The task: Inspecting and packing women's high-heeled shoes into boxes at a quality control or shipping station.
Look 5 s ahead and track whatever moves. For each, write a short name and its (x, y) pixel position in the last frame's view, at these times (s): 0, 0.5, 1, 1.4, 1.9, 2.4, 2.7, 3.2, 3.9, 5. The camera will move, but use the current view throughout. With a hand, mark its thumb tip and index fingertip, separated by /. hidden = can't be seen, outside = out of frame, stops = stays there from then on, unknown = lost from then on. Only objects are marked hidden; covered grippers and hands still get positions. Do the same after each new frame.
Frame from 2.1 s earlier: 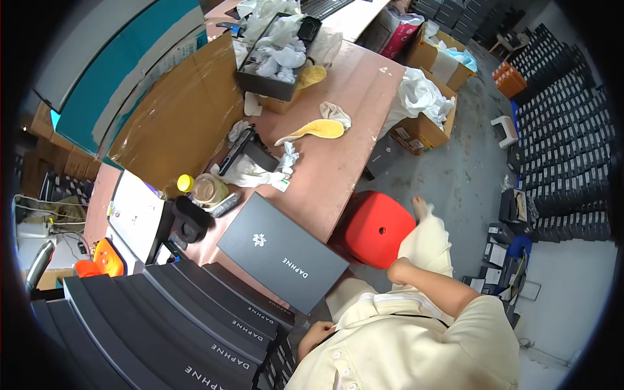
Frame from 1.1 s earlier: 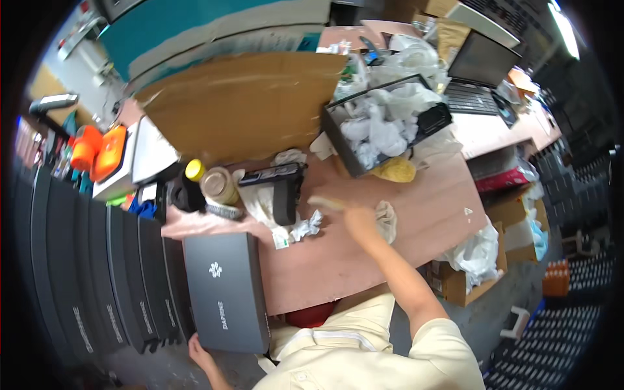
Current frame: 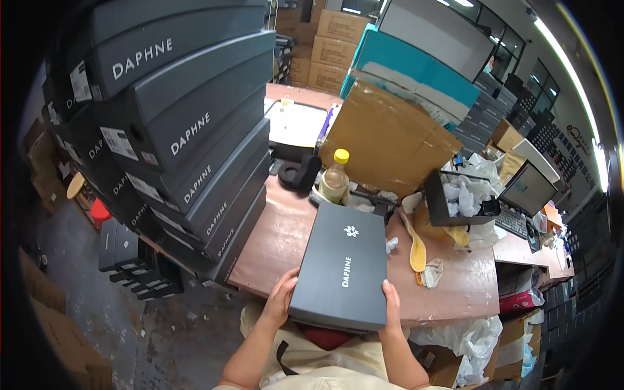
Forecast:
dark gray DAPHNE shoebox lid: (343, 263) (268, 223) (251, 231) stops
shoebox base with white interior: (339, 278) (341, 266) (338, 271) (330, 267) stops
white fabric shoe bag: hidden hidden hidden hidden (358, 250) (373, 258) (364, 257) (305, 254) (329, 304) (247, 189)
white ribbed foam sheet: hidden (339, 267) (339, 267) (337, 258) (401, 251) stops
left hand: (295, 282)/(304, 270) (259, 306)/(230, 283) (297, 298)/(281, 276) (329, 290)/(323, 267) (382, 309)/(394, 288) (343, 294)/(339, 262) (338, 295)/(327, 268) (315, 274)/(279, 218) (295, 280)/(305, 260) (268, 269)/(262, 255)
right hand: (387, 283)/(378, 281) (252, 274)/(254, 268) (367, 288)/(376, 268) (357, 283)/(361, 263) (356, 258)/(351, 241) (345, 246)/(349, 225) (363, 231)/(363, 210) (365, 267)/(380, 243) (382, 326)/(382, 299) (417, 302)/(423, 302)

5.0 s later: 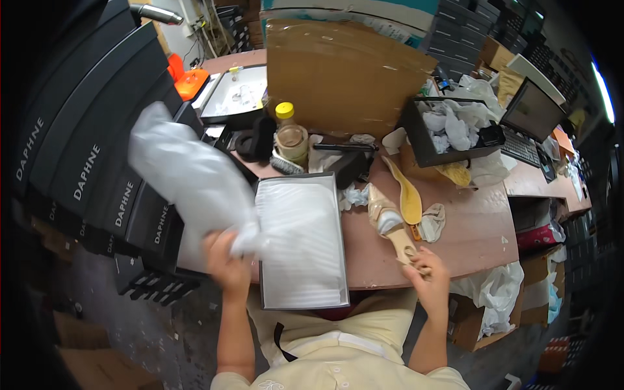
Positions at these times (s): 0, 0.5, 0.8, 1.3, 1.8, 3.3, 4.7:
shoebox base with white interior: (301, 242) (301, 242) (301, 242) (301, 242) (301, 242) (301, 242) (274, 232)
beige pointed high-heeled shoe: (395, 230) (382, 231) stops
white fabric shoe bag: (195, 180) (248, 218) (258, 208) (220, 165) stops
white fabric shoe bag: hidden hidden hidden (293, 214) (314, 221) (304, 241) (221, 222)
white ribbed foam sheet: (300, 239) (348, 215) (374, 219) (230, 227) (236, 231) (206, 219) (206, 219)
left hand: (217, 266)/(204, 254) (294, 281)/(290, 267) (306, 265)/(303, 255) (258, 275)/(251, 256) (267, 254)/(256, 224) (254, 243)/(270, 227) (253, 263)/(253, 247)
right hand: (408, 270)/(416, 269) (368, 216)/(375, 202) (402, 230)/(418, 214) (293, 288)/(290, 260) (331, 227)/(325, 206) (358, 266)/(359, 247) (406, 311)/(419, 295)

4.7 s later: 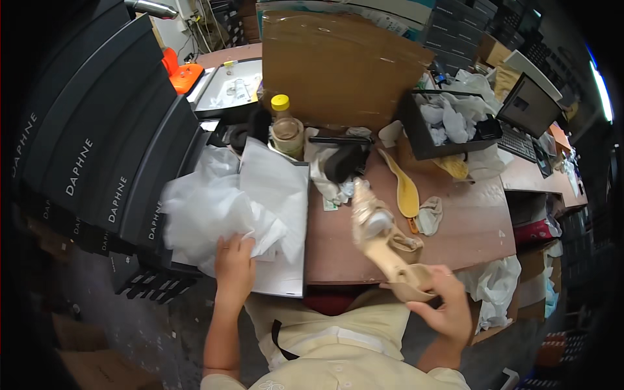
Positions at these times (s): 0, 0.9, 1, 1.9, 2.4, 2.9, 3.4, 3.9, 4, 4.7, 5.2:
beige pointed high-heeled shoe: (387, 249) (339, 249) (339, 250) (341, 251) (343, 250) (341, 249) (336, 246) (343, 248) stops
white fabric shoe bag: (216, 216) (252, 196) stops
black smartphone: (338, 140) (338, 140) (338, 140) (338, 140) (338, 140) (338, 140) (338, 140) (332, 132) stops
black oblong case: (343, 163) (343, 163) (343, 163) (343, 163) (343, 163) (343, 163) (343, 163) (343, 163) (343, 163) (379, 143) (360, 163)
off-white cloth rag: (324, 175) (324, 175) (324, 175) (324, 175) (324, 175) (324, 175) (324, 175) (324, 175) (324, 175) (324, 175) (362, 123)
white tissue paper wad: (377, 223) (331, 231) (331, 231) (334, 235) (336, 236) (366, 165) (366, 165) (366, 165) (366, 165) hidden hidden
left hand: (250, 258)/(249, 242) (331, 266)/(330, 256) (335, 262)/(340, 252) (337, 263)/(341, 252) (339, 264)/(343, 251) (334, 262)/(339, 251) (330, 261)/(332, 253) (338, 262)/(337, 253) stops
right hand: (407, 306)/(420, 290) (339, 236)/(340, 220) (338, 235)/(338, 219) (340, 243)/(350, 231) (340, 243)/(353, 229) (333, 238)/(336, 235) (356, 181)/(361, 179) (347, 136)/(346, 132) (347, 132)/(347, 128) (362, 169)/(358, 156) (378, 135)/(377, 125)

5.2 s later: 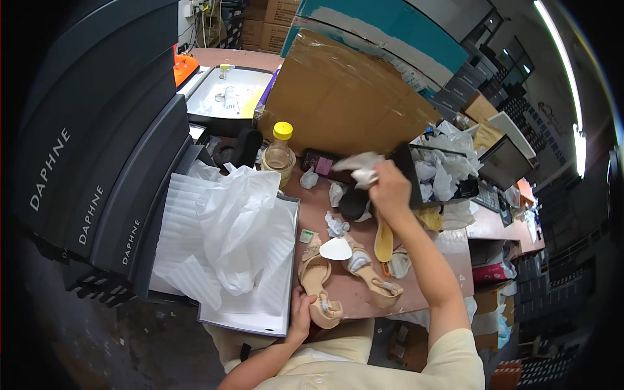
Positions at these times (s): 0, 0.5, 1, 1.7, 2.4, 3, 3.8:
black smartphone: (324, 165) (324, 165) (326, 164) (344, 152) (344, 136) (318, 166) (319, 167)
off-white cloth rag: (361, 168) (384, 190) hidden hidden (376, 189) stops
white toe-shaped insert: (336, 250) (336, 250) (336, 250) (336, 250) (336, 250) (336, 250) (346, 205)
right hand: (371, 181)/(372, 171) (373, 175)/(376, 175) (349, 169)/(350, 153) (361, 164)/(361, 163) (362, 147)/(367, 140) (332, 166)/(335, 156) (345, 225)/(352, 220)

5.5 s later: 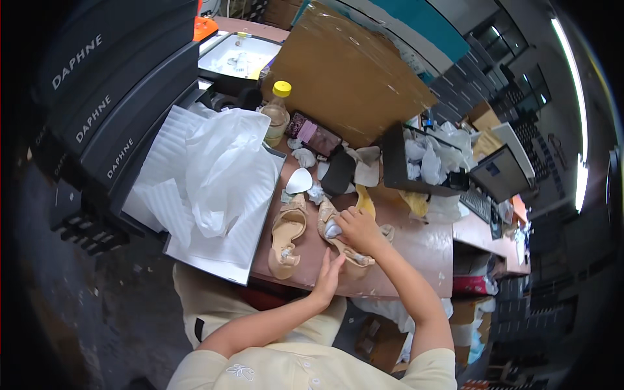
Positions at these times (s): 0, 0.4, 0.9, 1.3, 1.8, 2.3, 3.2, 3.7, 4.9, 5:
beige pointed high-heeled shoe: (341, 242) (332, 239) (333, 241) (337, 240) (336, 238) (335, 242) (338, 239) (347, 248) (341, 265) (340, 263)
beige pointed high-heeled shoe: (287, 237) (287, 237) (287, 237) (287, 237) (287, 237) (287, 237) (287, 237) (287, 237) (292, 263) (292, 264)
white toe-shaped insert: (331, 226) (328, 232) (327, 230) (331, 229) (317, 159) stops
white tissue paper wad: (333, 231) (332, 238) (328, 235) (331, 233) (296, 161) stops
left hand: (340, 255)/(331, 249) (328, 248)/(319, 237) (333, 248)/(320, 234) (335, 248)/(319, 235) (341, 254)/(322, 240) (335, 260)/(333, 253) (317, 297)/(308, 275) (282, 264)/(271, 245) (278, 289)/(279, 264) (279, 290)/(278, 263)
right hand: (341, 236)/(339, 222) (341, 243)/(342, 230) (339, 232)/(335, 224) (341, 233)/(338, 225) (325, 238)/(333, 219) (307, 243)/(322, 228) (354, 257)/(358, 250) (352, 266)/(360, 260) (313, 318)/(346, 296) (315, 318)/(347, 295)

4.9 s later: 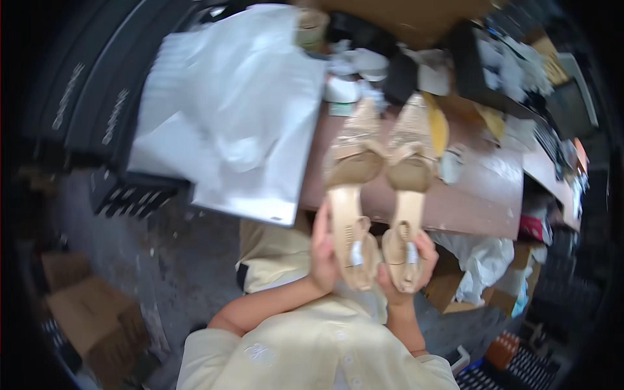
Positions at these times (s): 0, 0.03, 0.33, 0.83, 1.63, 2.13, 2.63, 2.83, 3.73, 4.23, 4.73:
beige pointed high-heeled shoe: (409, 195) (408, 193) (413, 192) (412, 191) (415, 199) (423, 200) (420, 201) (413, 207) (398, 223) (412, 223) (421, 204)
beige pointed high-heeled shoe: (349, 195) (349, 197) (351, 196) (351, 200) (346, 196) (351, 198) (334, 200) (323, 207) (337, 215) (342, 229) (340, 212)
left hand: (331, 231)/(334, 195) (333, 232)/(332, 195) (350, 230)/(339, 193) (352, 236)/(330, 195) (333, 260)/(331, 200) (330, 258)/(331, 204) (330, 237)/(357, 208) (332, 249)/(366, 231) (320, 264)/(371, 255) (328, 281)/(374, 265) (348, 220)/(350, 219)
right hand: (374, 266)/(415, 238) (376, 266)/(416, 237) (399, 250)/(426, 227) (395, 254)/(424, 229) (361, 280)/(417, 254) (367, 291)/(423, 258) (443, 250)/(418, 232) (425, 254)/(404, 243) (414, 258)/(381, 263) (422, 258)/(394, 253) (391, 262)/(422, 243)

